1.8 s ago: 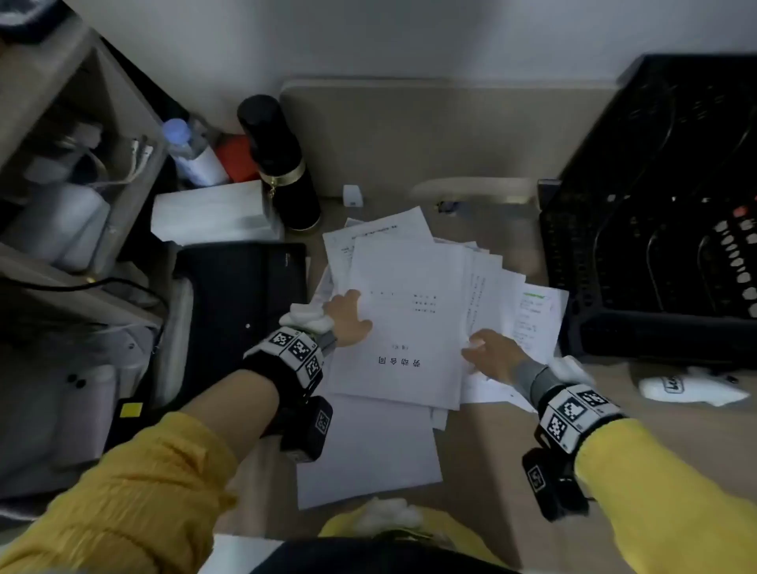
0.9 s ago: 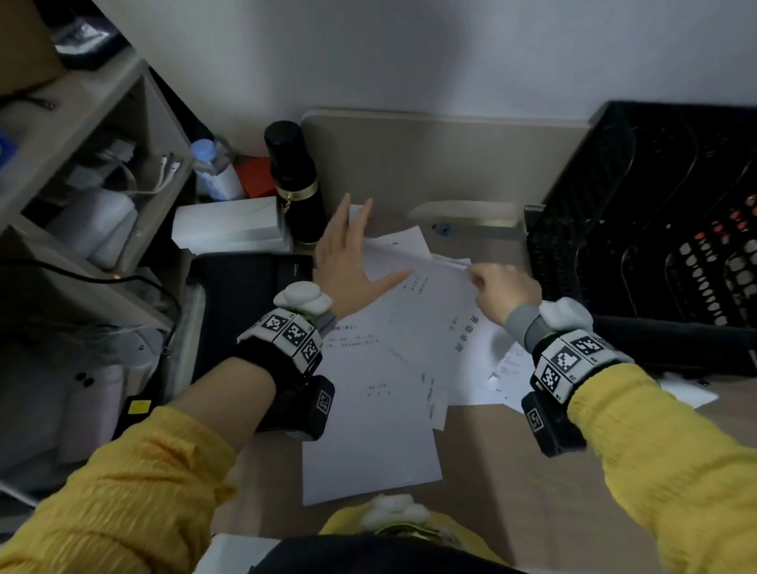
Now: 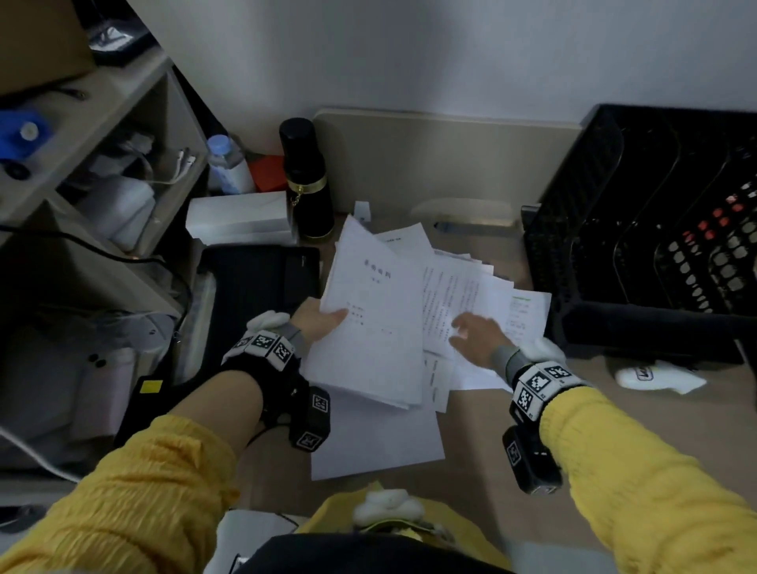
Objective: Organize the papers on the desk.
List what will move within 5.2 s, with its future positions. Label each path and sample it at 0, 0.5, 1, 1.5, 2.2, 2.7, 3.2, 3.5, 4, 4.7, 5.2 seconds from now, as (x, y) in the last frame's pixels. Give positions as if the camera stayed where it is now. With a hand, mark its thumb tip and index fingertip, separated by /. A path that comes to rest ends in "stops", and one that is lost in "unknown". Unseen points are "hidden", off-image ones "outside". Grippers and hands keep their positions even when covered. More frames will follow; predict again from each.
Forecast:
white contract document and paper stack: (373, 317) (369, 337) (360, 324) (354, 313) (393, 313) (412, 294) (408, 273) (405, 294) (403, 297) (365, 332) (367, 335)
mostly blank white sheet: (376, 432) (376, 438) (378, 430) (391, 414) (399, 402) hidden hidden hidden hidden hidden hidden
left hand: (350, 310)/(336, 311) (334, 339)/(325, 334) (322, 334)/(322, 334) (317, 322)/(317, 322) (354, 317)/(350, 312) (366, 311)/(362, 289) (379, 273)/(373, 263) (378, 297)/(370, 283) (381, 314)/(376, 295) (342, 329)/(333, 328) (345, 328)/(335, 328)
right hand: (452, 336)/(454, 326) (427, 370)/(427, 380) (430, 375)/(412, 373) (440, 357)/(429, 360) (451, 338)/(445, 332) (448, 306)/(455, 295) (443, 282)/(447, 275) (437, 310)/(442, 301) (429, 330)/(431, 322) (473, 347)/(480, 339) (488, 332)/(488, 335)

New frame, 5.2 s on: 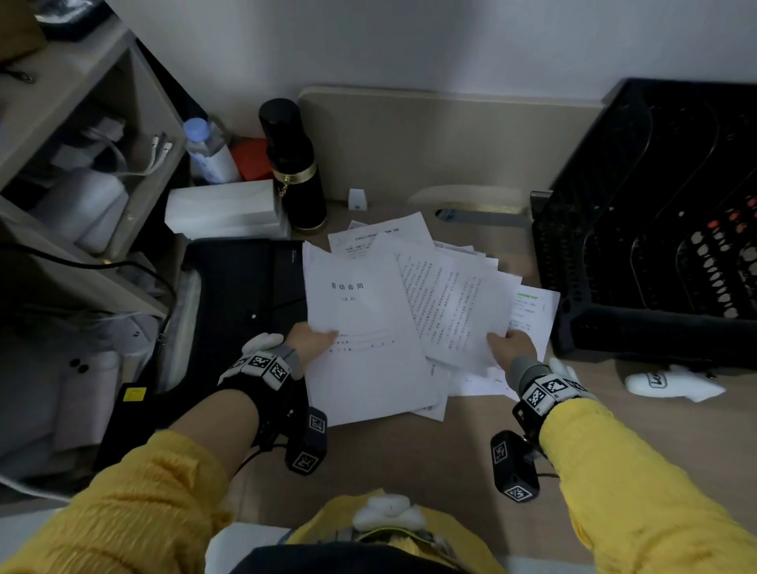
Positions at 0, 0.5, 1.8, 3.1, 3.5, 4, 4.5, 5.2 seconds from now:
white contract document and paper stack: (361, 337) (358, 328) (390, 313) (399, 326) (404, 318) (416, 298) (413, 293) (413, 311)
left hand: (337, 331)/(326, 330) (337, 327)/(328, 323) (370, 323)/(363, 318) (365, 322)/(333, 299) (368, 311)/(366, 297) (368, 307)/(370, 286) (372, 296)/(367, 268) (380, 301)/(375, 280)
right hand: (488, 336)/(489, 337) (469, 370)/(463, 338) (481, 365)/(478, 373) (461, 362)/(458, 376) (459, 357)/(458, 361) (465, 313)/(468, 299) (447, 306)/(454, 288) (450, 302)/(452, 294)

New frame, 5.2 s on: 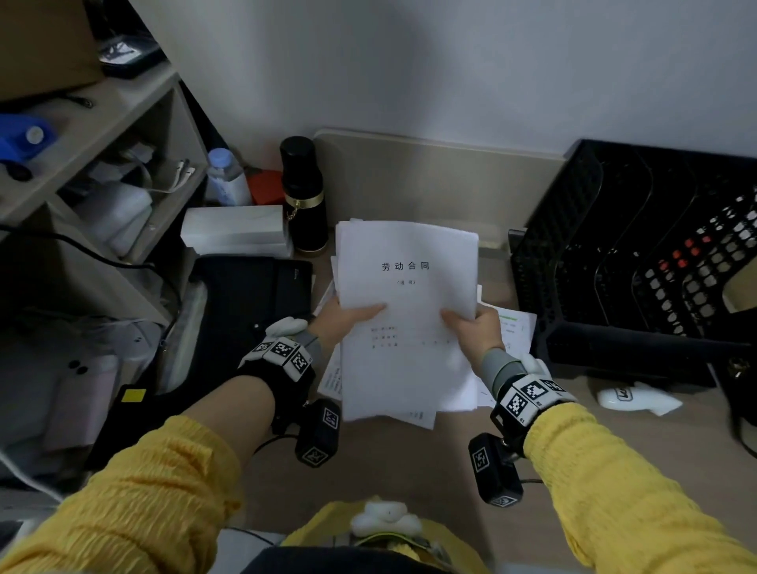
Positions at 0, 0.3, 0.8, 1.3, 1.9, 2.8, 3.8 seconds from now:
white contract document and paper stack: (408, 320) (398, 332) (336, 335) (341, 333) (341, 329) (351, 314) (372, 356)
printed form with QR codes: (403, 238) (403, 238) (403, 238) (387, 266) (392, 261) (394, 278) hidden
left hand: (380, 308)/(375, 292) (370, 337)/(372, 333) (313, 332)/(309, 334) (317, 333)/(313, 335) (317, 331)/(316, 334) (322, 322)/(323, 323) (344, 354)/(337, 352)
right hand: (441, 312)/(443, 305) (431, 322)/(437, 315) (445, 347)/(462, 338) (438, 345)/(456, 342) (433, 333)/(437, 330) (429, 382)/(426, 374) (434, 362)/(418, 353)

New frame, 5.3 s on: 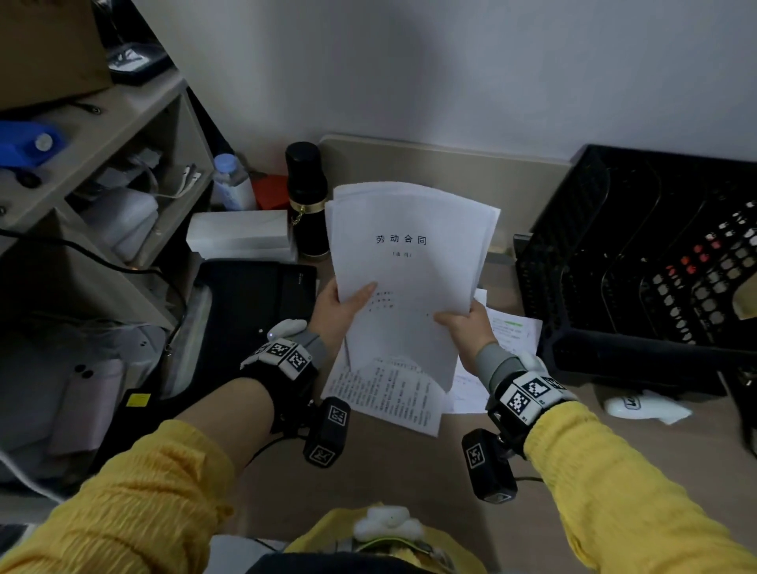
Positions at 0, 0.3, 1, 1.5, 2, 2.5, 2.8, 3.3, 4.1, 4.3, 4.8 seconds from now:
white contract document and paper stack: (406, 278) (407, 303) (417, 318) (375, 324) (375, 323) (375, 331) (378, 328) (374, 324) (398, 360) (396, 376) (401, 383)
sheet with bold black headings: hidden hidden hidden (452, 317) (454, 312) (451, 346) (451, 345) (445, 364) hidden hidden hidden
left hand: (372, 290)/(370, 278) (381, 310)/(372, 292) (385, 329)/(384, 328) (350, 329)/(344, 330) (350, 329)/(345, 332) (348, 336)/(346, 338) (346, 335)/(348, 337) (343, 333)/(345, 336) (370, 354)/(370, 355) (377, 355)/(364, 356) (375, 362)/(364, 364)
right hand: (434, 320)/(436, 301) (434, 329)/(439, 316) (442, 323)/(451, 320) (470, 351)/(481, 350) (471, 350)/(460, 343) (481, 348)/(481, 348) (477, 352)/(476, 348) (477, 337)/(474, 330) (448, 343)/(452, 338) (450, 360)/(450, 357) (459, 367)/(469, 363)

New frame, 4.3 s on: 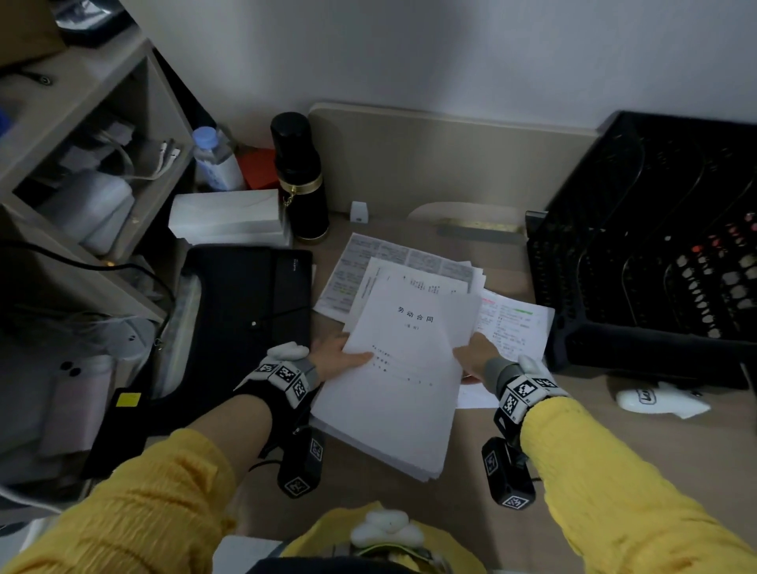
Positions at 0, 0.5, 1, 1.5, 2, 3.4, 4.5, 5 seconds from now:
white contract document and paper stack: (397, 370) (403, 378) (411, 379) (409, 379) (423, 381) (423, 381) (415, 391) (413, 368)
left hand: (377, 351)/(364, 350) (376, 358)/(364, 358) (385, 358)/(368, 364) (380, 359)/(377, 351) (394, 364)/(388, 354) (394, 358)/(364, 365) (390, 339)/(354, 304) (390, 338)/(387, 332)
right hand: (455, 354)/(455, 348) (464, 359)/(475, 354) (473, 367)/(473, 367) (474, 371)/(473, 368) (485, 359)/(490, 357) (477, 361)/(483, 356) (472, 366)/(472, 362) (460, 346)/(469, 345)

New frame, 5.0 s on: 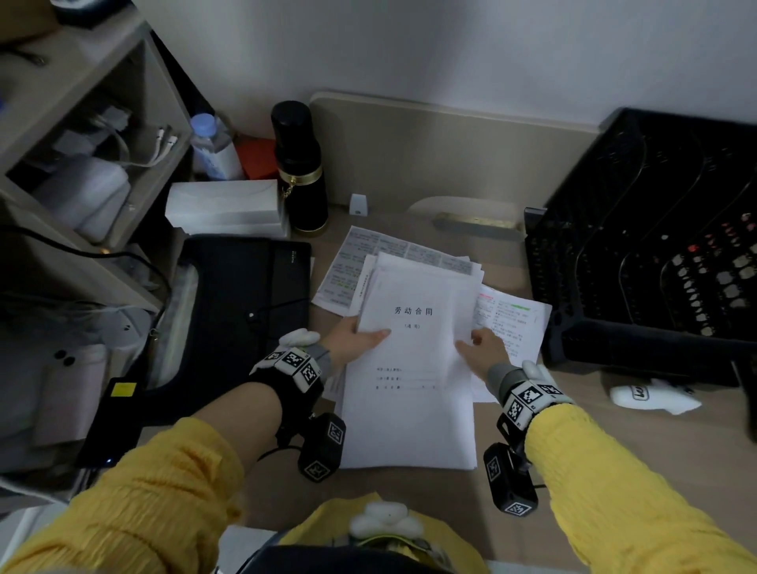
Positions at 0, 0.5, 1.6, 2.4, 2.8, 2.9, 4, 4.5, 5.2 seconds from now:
white contract document and paper stack: (410, 361) (422, 268) (415, 337) (401, 344) (404, 343) (406, 341) (416, 342) (414, 343) (381, 313)
left hand: (388, 331)/(385, 325) (384, 264)/(382, 258) (383, 306)/(384, 303) (371, 328)/(355, 316) (376, 326)/(365, 317) (375, 326)/(366, 315) (393, 326)/(398, 289) (404, 328)/(389, 292) (353, 314)/(353, 308)
right hand: (457, 340)/(466, 339) (470, 281)/(473, 268) (448, 329)/(452, 320) (430, 338)/(430, 335) (433, 342)/(435, 342) (433, 341)/(436, 342) (435, 345)/(439, 344) (436, 345)/(439, 344) (463, 321)/(461, 336)

